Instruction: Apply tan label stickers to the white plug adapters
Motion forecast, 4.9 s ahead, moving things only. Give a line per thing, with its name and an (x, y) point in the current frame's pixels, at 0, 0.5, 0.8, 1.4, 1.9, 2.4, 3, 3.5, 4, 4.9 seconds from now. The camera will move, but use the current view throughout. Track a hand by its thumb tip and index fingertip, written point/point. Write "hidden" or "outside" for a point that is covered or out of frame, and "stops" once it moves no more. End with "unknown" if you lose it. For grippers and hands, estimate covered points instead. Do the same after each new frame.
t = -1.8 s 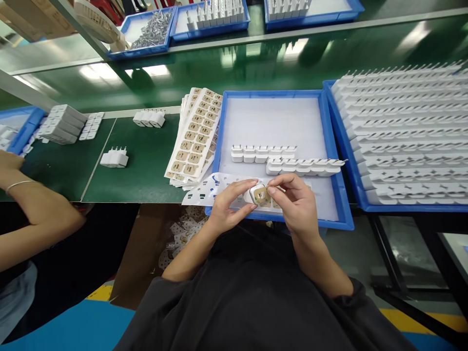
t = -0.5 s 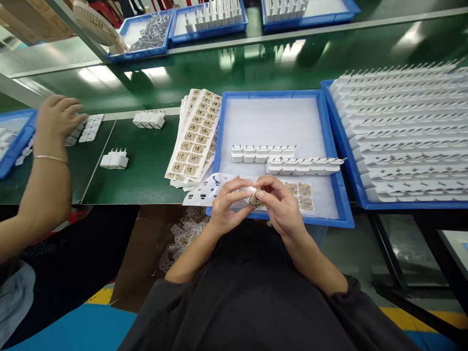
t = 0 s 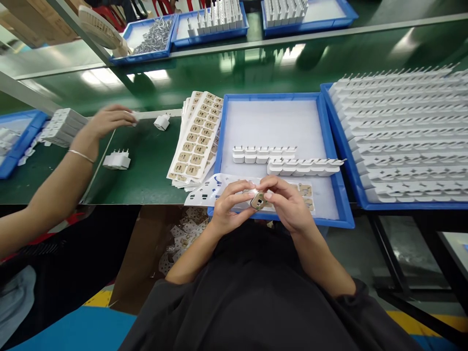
white plug adapter: (253, 199) (193, 175) (142, 160) (134, 163) stops
white plug adapter: (238, 155) (238, 155) (238, 155) (238, 155) (238, 155) (238, 155) (238, 155) (238, 155) (243, 163) (253, 181)
tan label sticker: (258, 201) (218, 235) hidden hidden hidden hidden hidden hidden hidden hidden
tan label sticker: hidden hidden hidden hidden hidden hidden hidden hidden (281, 185) (260, 205)
partly used label backing sheet: (244, 196) (244, 196) (244, 196) (244, 196) (256, 188) (257, 190) (259, 182) (256, 192) (253, 195) (253, 195)
left hand: (257, 208)/(255, 197) (205, 180)/(187, 166) (149, 163)/(135, 159) (192, 163)/(189, 155) (255, 195)/(257, 180) (258, 192)/(260, 183) (261, 186)/(259, 176) (259, 194)/(263, 179) (252, 170)/(255, 152) (255, 192)/(246, 174)
right hand: (262, 192)/(258, 190) (218, 228)/(215, 231) (191, 243)/(182, 243) (221, 240)/(209, 242) (272, 197)/(264, 193) (267, 195)/(261, 192) (269, 191)/(262, 185) (266, 194)/(260, 195) (284, 188)/(282, 189) (266, 196)/(266, 195)

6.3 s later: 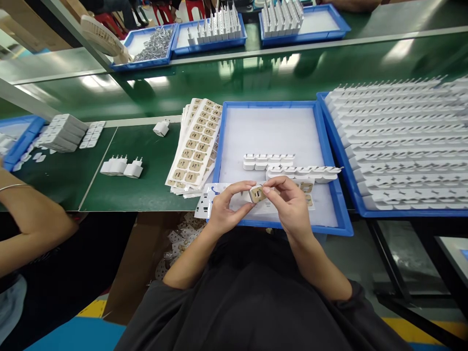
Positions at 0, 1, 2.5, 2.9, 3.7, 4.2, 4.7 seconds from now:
white plug adapter: (251, 195) (248, 194) (202, 177) (148, 167) (137, 164) stops
tan label sticker: (257, 194) (250, 194) (213, 245) hidden hidden hidden hidden
partly used label backing sheet: (250, 204) (250, 204) (250, 204) (250, 204) (250, 204) (257, 204) (263, 209)
left hand: (253, 205)/(251, 188) (249, 204)/(241, 191) (211, 183)/(193, 167) (153, 173)/(142, 163) (172, 158)/(167, 154) (271, 190)/(267, 184) (278, 194)/(276, 197)
right hand: (264, 186)/(266, 187) (247, 200)/(251, 183) (215, 243)/(210, 247) (198, 245)/(191, 243) (228, 255)/(216, 256) (293, 196)/(285, 193) (285, 197)/(277, 193)

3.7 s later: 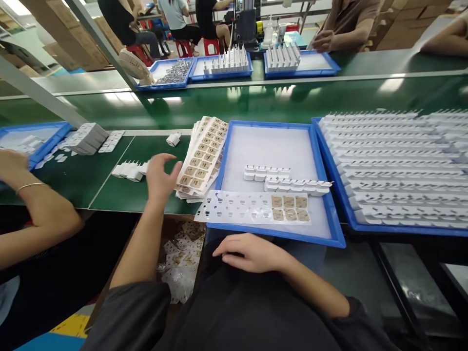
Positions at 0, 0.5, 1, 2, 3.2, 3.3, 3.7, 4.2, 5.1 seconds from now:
white plug adapter: (249, 174) (249, 174) (249, 174) (246, 177) (255, 201) stops
tan label sticker: (277, 202) (277, 202) (279, 203) (284, 205) (259, 201) (259, 202) (259, 202) (257, 203) (254, 207)
left hand: (181, 165)/(177, 161) (268, 200)/(265, 194) (275, 202)/(272, 205) (252, 185)/(244, 172) (260, 212)/(256, 194) (260, 212)/(257, 194) (260, 212)/(257, 194) (260, 212)/(258, 194) (256, 213)/(250, 197)
right hand: (225, 256)/(213, 257) (287, 205)/(281, 201) (280, 205)/(273, 201) (291, 203)/(290, 202) (269, 195)/(269, 194) (268, 195)/(270, 195) (267, 195)/(269, 195) (263, 195)/(266, 195) (254, 199)/(258, 195)

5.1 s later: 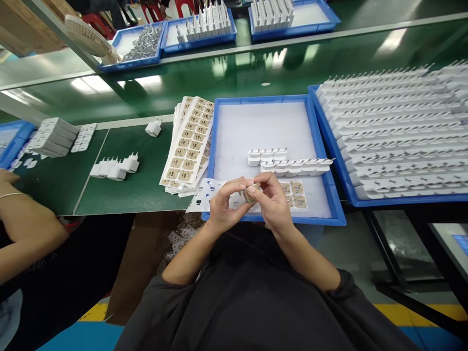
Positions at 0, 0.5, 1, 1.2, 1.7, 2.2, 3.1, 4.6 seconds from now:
white plug adapter: (249, 194) (248, 195) (245, 193) (239, 184) (141, 168) (127, 162) stops
tan label sticker: (250, 196) (251, 196) (248, 193) (245, 195) (188, 240) hidden hidden hidden
partly used label backing sheet: (245, 199) (245, 199) (245, 199) (245, 199) (245, 199) (245, 199) (253, 199) (255, 200)
left hand: (253, 202)/(244, 187) (253, 204)/(244, 195) (253, 202)/(237, 188) (248, 192)/(231, 178) (149, 172)/(138, 161) (138, 163)/(127, 166) (265, 199)/(263, 185) (267, 209)/(270, 189)
right hand: (248, 189)/(253, 183) (256, 187)/(254, 186) (256, 185)/(254, 185) (253, 200)/(252, 200) (194, 243)/(186, 243) (215, 236)/(207, 236) (274, 204)/(267, 199) (269, 205)/(272, 202)

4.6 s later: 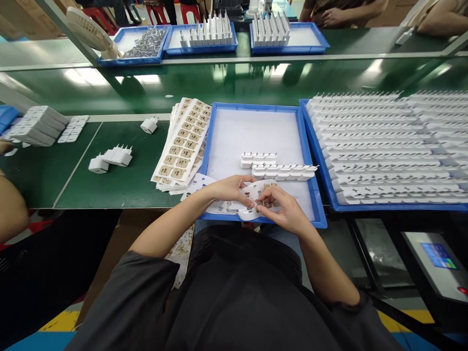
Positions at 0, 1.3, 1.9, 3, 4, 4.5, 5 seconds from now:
white plug adapter: (247, 160) (247, 160) (237, 161) (240, 191) (239, 189) (238, 188) (235, 188)
tan label sticker: hidden hidden (275, 190) (246, 203) (244, 189) (243, 188) (239, 188)
partly used label backing sheet: (245, 200) (244, 199) (235, 182) stops
left hand: (255, 209)/(260, 191) (252, 207)/(260, 190) (250, 176)/(244, 161) (248, 199)/(244, 181) (246, 195)/(241, 179) (246, 194)/(240, 180) (243, 193)/(237, 180)
right hand: (258, 206)/(260, 203) (265, 202)/(256, 201) (280, 192)/(279, 190) (251, 197)/(250, 197) (251, 183)/(252, 181) (250, 183)/(250, 182) (242, 183)/(246, 177)

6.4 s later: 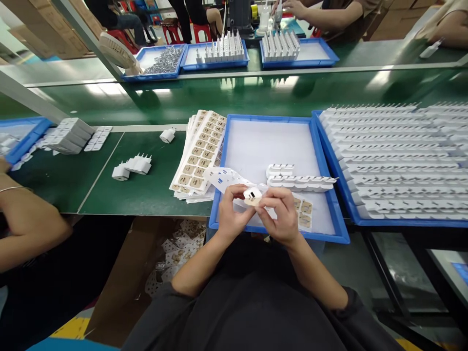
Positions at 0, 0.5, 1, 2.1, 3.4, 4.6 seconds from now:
white plug adapter: (251, 196) (150, 182) (150, 162) (154, 164) stops
white plug adapter: (274, 170) (274, 170) (274, 170) (274, 170) (274, 170) (267, 199)
tan label sticker: hidden (292, 205) (292, 205) (292, 205) (298, 203) (278, 210)
partly used label backing sheet: (257, 191) (257, 191) (257, 191) (258, 201) (254, 204) (254, 204)
left hand: (259, 202)/(246, 191) (165, 180)/(152, 173) (159, 169)/(151, 166) (288, 200)/(294, 193) (264, 174)/(287, 161) (264, 210)/(270, 188)
right hand: (260, 206)/(258, 206) (196, 249)/(188, 251) (204, 247)/(197, 250) (302, 202)/(300, 198) (309, 204)/(307, 203) (285, 202)/(284, 201)

